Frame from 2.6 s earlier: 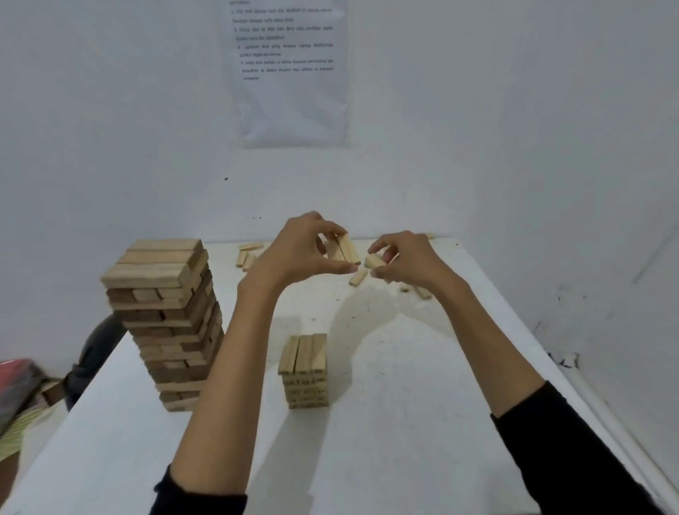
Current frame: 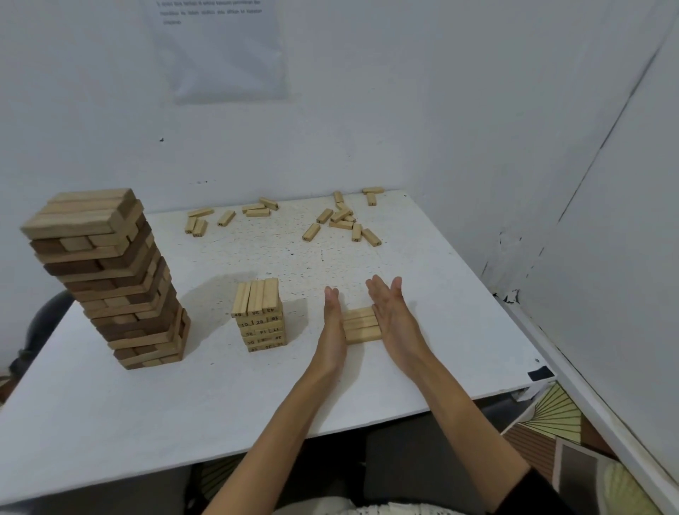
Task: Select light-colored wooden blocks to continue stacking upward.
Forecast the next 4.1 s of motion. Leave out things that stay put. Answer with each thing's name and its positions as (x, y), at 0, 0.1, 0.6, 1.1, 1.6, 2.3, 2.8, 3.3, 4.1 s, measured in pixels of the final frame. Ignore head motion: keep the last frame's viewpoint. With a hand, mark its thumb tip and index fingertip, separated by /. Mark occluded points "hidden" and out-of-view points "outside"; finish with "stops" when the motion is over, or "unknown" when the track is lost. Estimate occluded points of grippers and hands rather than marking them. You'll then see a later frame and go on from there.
row of three light wooden blocks: (362, 325) (363, 325) (360, 323) (350, 290) (262, 281) (253, 288) stops
left hand: (335, 283)/(336, 282) (357, 289)/(334, 276) (362, 339)/(356, 302) (350, 308)/(349, 274) (262, 305)/(264, 265) (252, 308)/(255, 270) (177, 247)/(216, 239) (195, 258)/(232, 255) (211, 253)/(243, 253)
right hand: (388, 280)/(369, 276) (374, 285)/(369, 270) (367, 342)/(358, 306) (361, 310)/(349, 273) (274, 301)/(263, 263) (262, 306)/(253, 270) (293, 228)/(287, 230) (276, 241)/(261, 248) (255, 323)/(246, 257)

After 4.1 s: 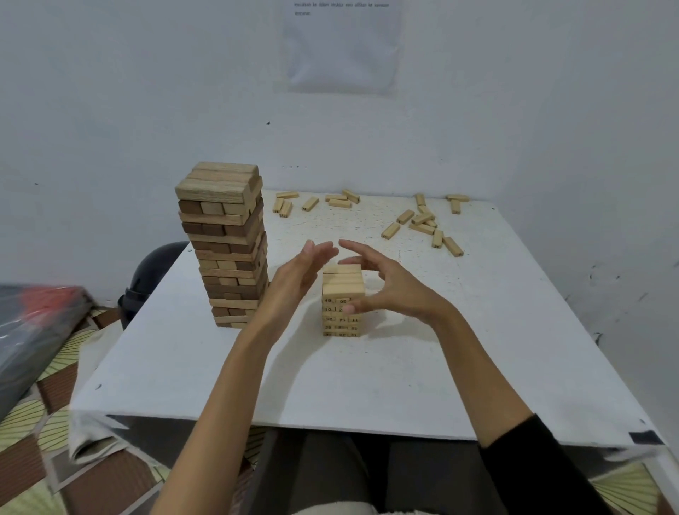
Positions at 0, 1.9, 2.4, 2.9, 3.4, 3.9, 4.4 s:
left hand: (318, 236)/(338, 241) (304, 236)/(328, 234) unknown

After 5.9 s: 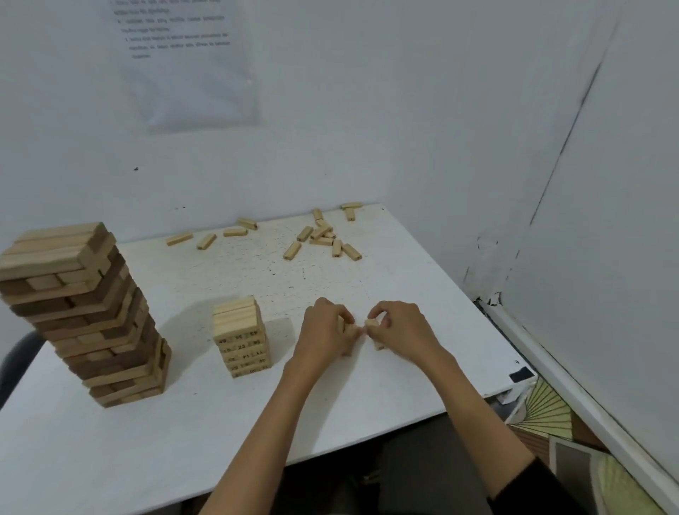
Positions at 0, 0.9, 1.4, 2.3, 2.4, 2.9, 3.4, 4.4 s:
row of three light wooden blocks: (351, 334) (356, 336) (357, 336) (246, 292) (236, 299) (237, 307) (238, 309) (237, 314)
left hand: (360, 324)/(352, 316) (349, 359)/(355, 307) (356, 360)/(358, 311) (244, 315)/(246, 251) (232, 323)/(236, 258) (231, 330)/(234, 267) (234, 333)/(239, 271) (165, 283)/(190, 273)
right hand: (366, 324)/(368, 317) (361, 357)/(358, 313) (359, 357)/(352, 319) (248, 313)/(239, 275) (237, 320)/(228, 283) (234, 325)/(226, 290) (236, 328)/(228, 291) (258, 255)/(253, 258)

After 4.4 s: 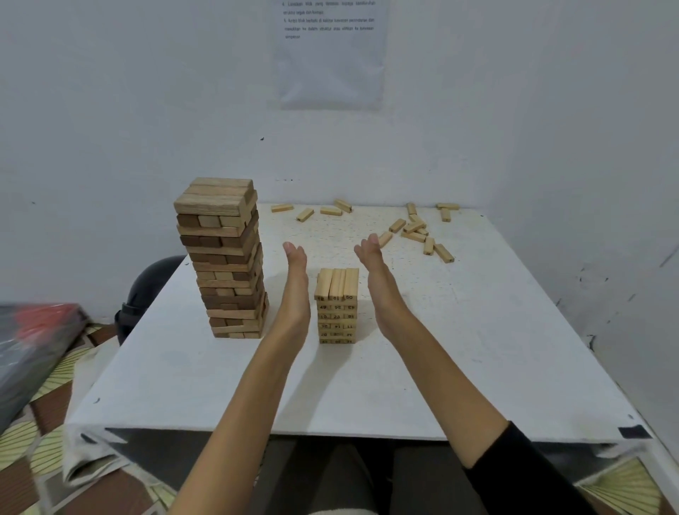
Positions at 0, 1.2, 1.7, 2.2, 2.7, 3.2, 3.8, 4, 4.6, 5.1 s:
row of three light wooden blocks: hidden hidden hidden hidden hidden (301, 218) (368, 161) (417, 169) (439, 316) (439, 317)
left hand: (289, 243)/(302, 240) (338, 216)/(344, 211) (344, 153)/(352, 153) (316, 207)/(290, 191) (304, 213)/(296, 207) (305, 220)/(296, 219) (371, 166)/(363, 159) (421, 176)/(414, 167) (445, 324)/(436, 314) (434, 299)/(427, 298)
right hand: (371, 235)/(359, 238) (364, 225)/(355, 219) (374, 182)/(365, 179) (348, 211)/(339, 200) (348, 208)/(346, 214) (358, 214)/(354, 217) (394, 184)/(392, 180) (436, 197)/(437, 190) (459, 322)/(463, 312) (453, 338)/(458, 304)

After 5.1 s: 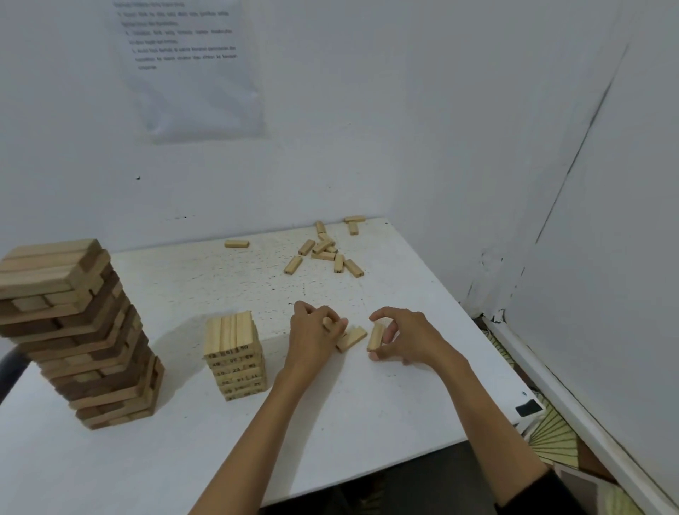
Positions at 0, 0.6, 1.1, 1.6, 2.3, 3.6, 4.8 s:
row of three light wooden blocks: (352, 338) (350, 336) (352, 337) (351, 334) (354, 336) (362, 333) (350, 310)
left hand: (345, 320)/(339, 320) (350, 357)/(344, 310) (350, 357)/(350, 310) (374, 344)/(331, 298) (356, 359)/(334, 302) (341, 291)/(334, 298) (347, 330)/(348, 295)
right hand: (367, 357)/(368, 320) (357, 358)/(354, 314) (359, 357)/(355, 322) (379, 357)/(360, 310) (371, 351)/(359, 317) (374, 297)/(362, 293) (360, 329)/(348, 297)

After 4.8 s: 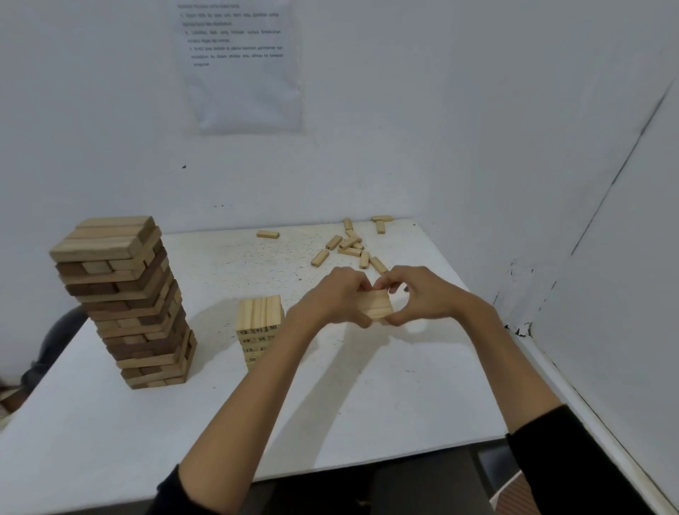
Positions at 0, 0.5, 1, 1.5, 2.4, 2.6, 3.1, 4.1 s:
row of three light wooden blocks: (373, 304) (287, 281) (251, 303) (258, 306) stops
pair of light wooden blocks: (319, 257) (319, 257) (319, 257) (319, 257) (319, 257) (319, 257) (319, 257) (317, 242)
left hand: (369, 322)/(372, 289) (282, 303)/(289, 266) (245, 325)/(256, 287) (254, 326)/(264, 288) (271, 269)/(272, 250) (290, 203)/(294, 200) (267, 227)/(275, 218) (268, 241)/(265, 242)
right hand: (382, 323)/(372, 291) (294, 301)/(289, 266) (255, 325)/(252, 288) (261, 326)/(259, 291) (274, 288)/(273, 260) (299, 231)/(296, 215) (327, 239)/(311, 226) (317, 258)/(319, 249)

